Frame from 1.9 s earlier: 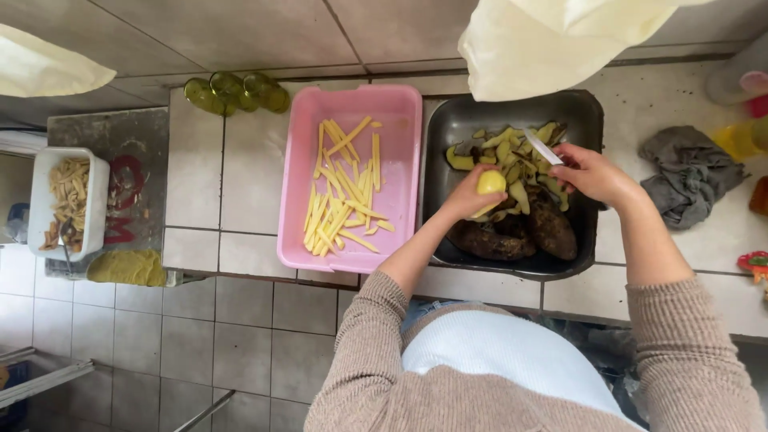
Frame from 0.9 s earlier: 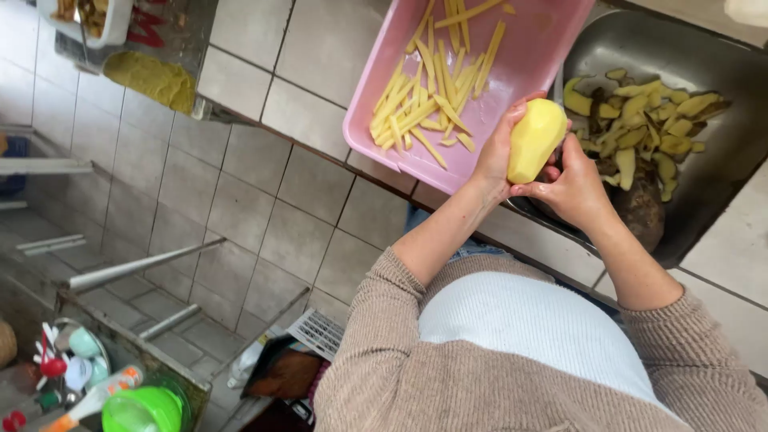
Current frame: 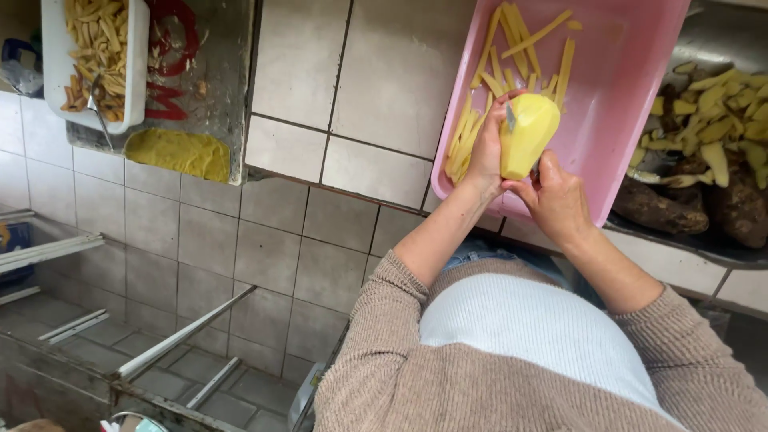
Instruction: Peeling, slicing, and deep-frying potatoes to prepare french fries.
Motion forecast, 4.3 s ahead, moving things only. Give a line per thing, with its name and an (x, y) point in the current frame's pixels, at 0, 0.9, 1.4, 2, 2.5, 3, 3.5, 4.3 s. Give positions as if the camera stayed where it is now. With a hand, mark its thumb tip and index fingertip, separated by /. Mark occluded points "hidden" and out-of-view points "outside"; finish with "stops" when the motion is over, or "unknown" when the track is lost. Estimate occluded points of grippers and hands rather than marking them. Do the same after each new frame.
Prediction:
kitchen knife with black handle: (514, 121) (545, 84) (533, 75) (514, 56) (495, 79) (525, 114) (552, 145) (572, 79)
peeled potato: (529, 133) (519, 124) (527, 127) (525, 105) (517, 112) (526, 101) (527, 126) hidden
left hand: (505, 105)/(524, 92) (495, 93)/(520, 76) (502, 91)/(526, 76) (507, 92)/(514, 67) (495, 80)/(504, 66) (528, 102)/(506, 60) (514, 148)/(522, 91) (528, 122)/(539, 132)
right hand: (503, 183)/(539, 163) (510, 177)/(549, 127) (512, 177)/(551, 135) (504, 175)/(530, 116) (505, 158)/(526, 135) (536, 144)/(536, 145) (537, 150)/(571, 149) (539, 166)/(553, 117)

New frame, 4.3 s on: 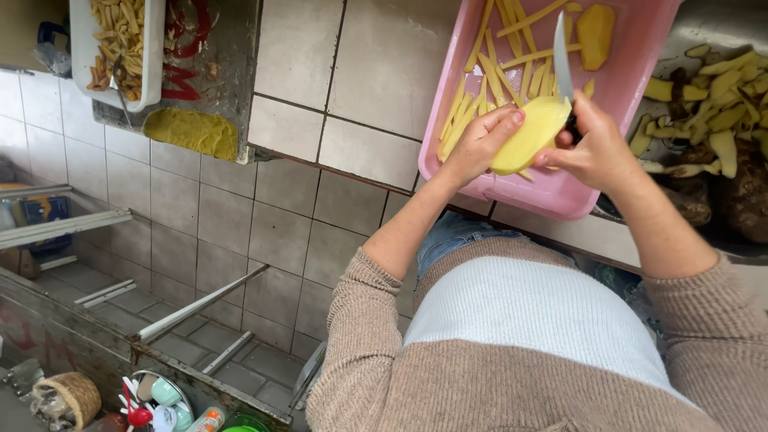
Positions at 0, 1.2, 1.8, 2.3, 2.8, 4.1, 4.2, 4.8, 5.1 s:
kitchen knife with black handle: (564, 74) (546, 64) (534, 70) (540, 74) (499, 122) (479, 138) (502, 117) (483, 123) (493, 127)
flat potato slab: (530, 133) (523, 124) (520, 127) (512, 126) (502, 100) (502, 113) (495, 120) (501, 122) (509, 121)
left hand: (520, 117)/(533, 128) (512, 99)/(537, 112) (510, 97)/(534, 113) (512, 93)/(532, 114) (492, 71)/(505, 98) (492, 82)/(499, 100) (489, 81)/(501, 96) (489, 90)/(498, 109) (508, 71)/(506, 85)
right hand: (528, 162)/(545, 113) (514, 156)/(531, 117) (506, 161)/(520, 119) (505, 163)/(530, 116) (498, 156)/(509, 146) (487, 154)/(497, 153) (491, 154)/(508, 142) (485, 151)/(498, 153) (503, 147)/(510, 160)

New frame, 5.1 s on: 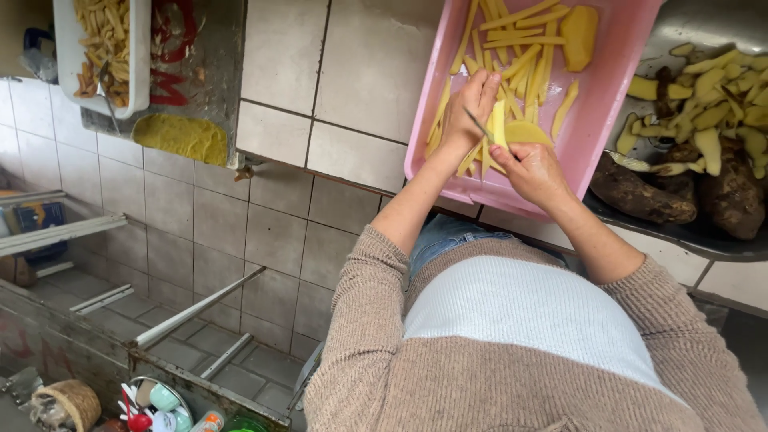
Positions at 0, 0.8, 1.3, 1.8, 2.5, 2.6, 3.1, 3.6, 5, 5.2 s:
kitchen knife with black handle: (482, 128) (596, 46) (552, 126) (556, 51) (488, 128) (507, 106) (487, 137) (538, 62) (519, 84) (538, 68)
rounded potato slice: (578, 37) (565, 33) (450, 42) (522, 99) (505, 92) (491, 93) (496, 94) (516, 116) (501, 118) (506, 112)
left hand: (496, 72)/(494, 86) (520, 100)/(516, 80) (483, 49)/(483, 51) (512, 76)/(540, 80) (487, 70)/(517, 84) (479, 71)/(508, 78) (482, 71)/(504, 88) (508, 93)/(534, 106) (495, 90)/(516, 107) (496, 87)/(522, 96)
right hand: (492, 148)/(500, 161) (630, 45)/(637, 40) (572, 137)/(589, 133) (513, 128)/(534, 90) (487, 162)/(516, 151) (497, 157)/(523, 146) (483, 172)/(503, 157) (497, 149)/(520, 102) (483, 153)/(519, 119) (490, 153)/(530, 104)

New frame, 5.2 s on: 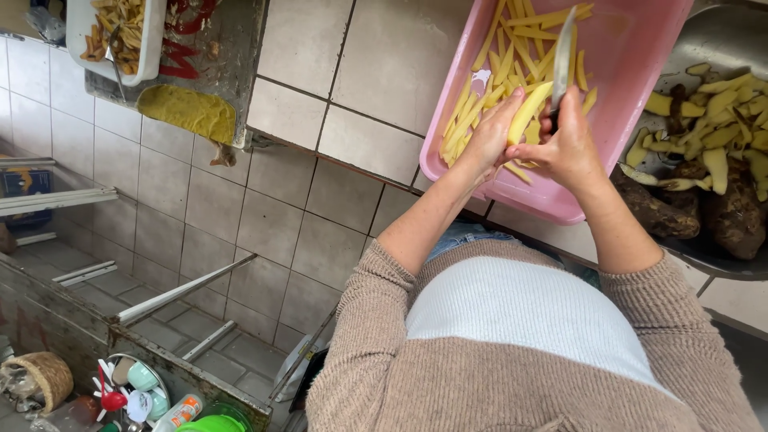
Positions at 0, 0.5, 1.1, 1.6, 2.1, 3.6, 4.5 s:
kitchen knife with black handle: (560, 72) (540, 73) (523, 85) (481, 131) (591, 104) (511, 77) (565, 84)
peeled potato: (543, 136) (543, 136) (543, 136) (543, 136) (558, 161) (527, 99) (523, 115)
rounded potato slice: (528, 112) (535, 111) (522, 119) (507, 93) hidden hidden hidden
left hand: (516, 88)/(541, 99) (521, 91)/(540, 109) (509, 95)/(528, 112) (483, 80)/(497, 92) (539, 164)/(560, 137) (494, 83)/(536, 70) (504, 90)/(547, 87)
right hand: (504, 153)/(549, 108) (498, 152)/(531, 114) (494, 153)/(527, 129) (492, 144)/(506, 158) (587, 134)/(605, 135) (510, 153)/(530, 136) (518, 164)/(567, 123)

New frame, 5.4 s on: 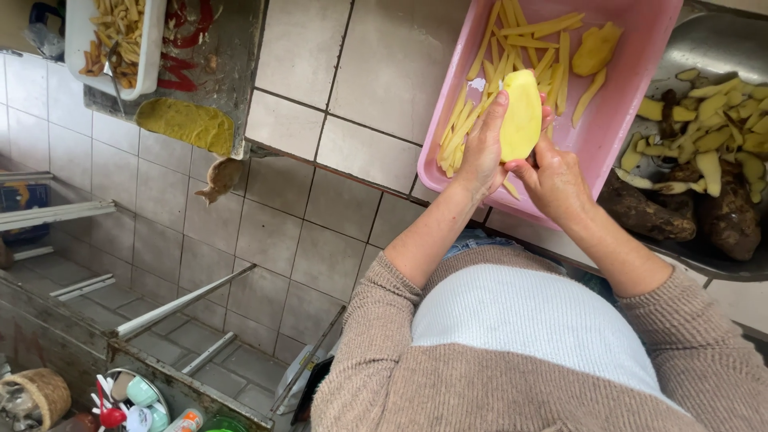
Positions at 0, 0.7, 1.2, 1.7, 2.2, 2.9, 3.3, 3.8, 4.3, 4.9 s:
kitchen knife with black handle: hidden hidden (532, 211) (539, 144) (546, 67) (498, 97) (497, 93) (532, 85) (482, 109) (523, 89)
peeled potato: (520, 115) (508, 106) (524, 105) (526, 124) (510, 121) (477, 116) (494, 131) (498, 132) (495, 120) (495, 132)
left hand: (498, 92)/(534, 86) (540, 108)/(521, 74) (502, 82)/(538, 108) (527, 98)/(530, 94) (501, 102)/(511, 105) (464, 92)/(475, 96) (478, 109)/(493, 110) (484, 110)/(492, 116) (473, 109)/(485, 109) (480, 121)/(495, 121)
right hand: (505, 163)/(525, 137) (523, 147)/(519, 173) (525, 145)/(533, 185) (578, 105)/(588, 109) (526, 114)/(537, 103) (504, 126)/(503, 135) (481, 165)/(497, 127) (498, 132)/(521, 119) (478, 164)/(484, 126) (496, 154)/(514, 132)

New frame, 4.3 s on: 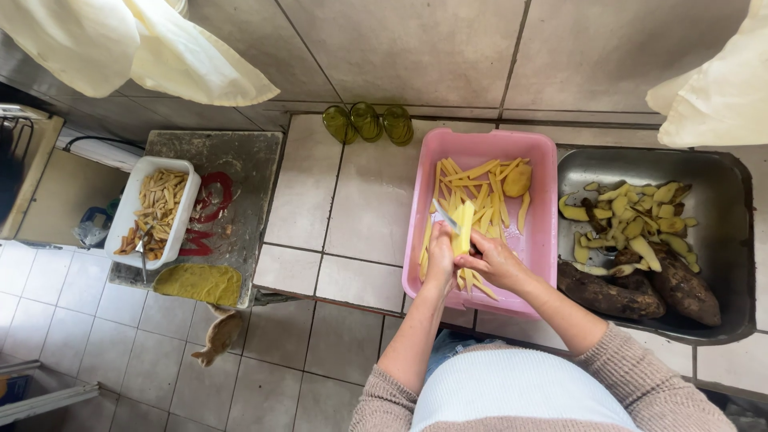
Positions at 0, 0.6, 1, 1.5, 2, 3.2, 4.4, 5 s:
kitchen knife with black handle: (450, 221) (479, 205) (462, 208) (472, 204) (447, 235) (442, 230) (564, 195) (502, 202)
rounded potato slice: (517, 179) (517, 179) (517, 179) (517, 179) (517, 179) (517, 179) (529, 207) (477, 218)
left hand: (445, 224)/(455, 223) (452, 233)/(465, 232) (455, 226)/(469, 227) (453, 227)/(465, 232) (445, 224)/(458, 229) (448, 228)/(454, 216) (524, 201)/(522, 209) (473, 214)/(482, 221)
right hand: (455, 263)/(454, 234) (471, 256)/(481, 238) (462, 269)/(472, 232) (468, 256)/(477, 235) (455, 253)/(464, 252) (459, 250)/(469, 260) (537, 238)/(565, 226) (485, 250)/(504, 235)

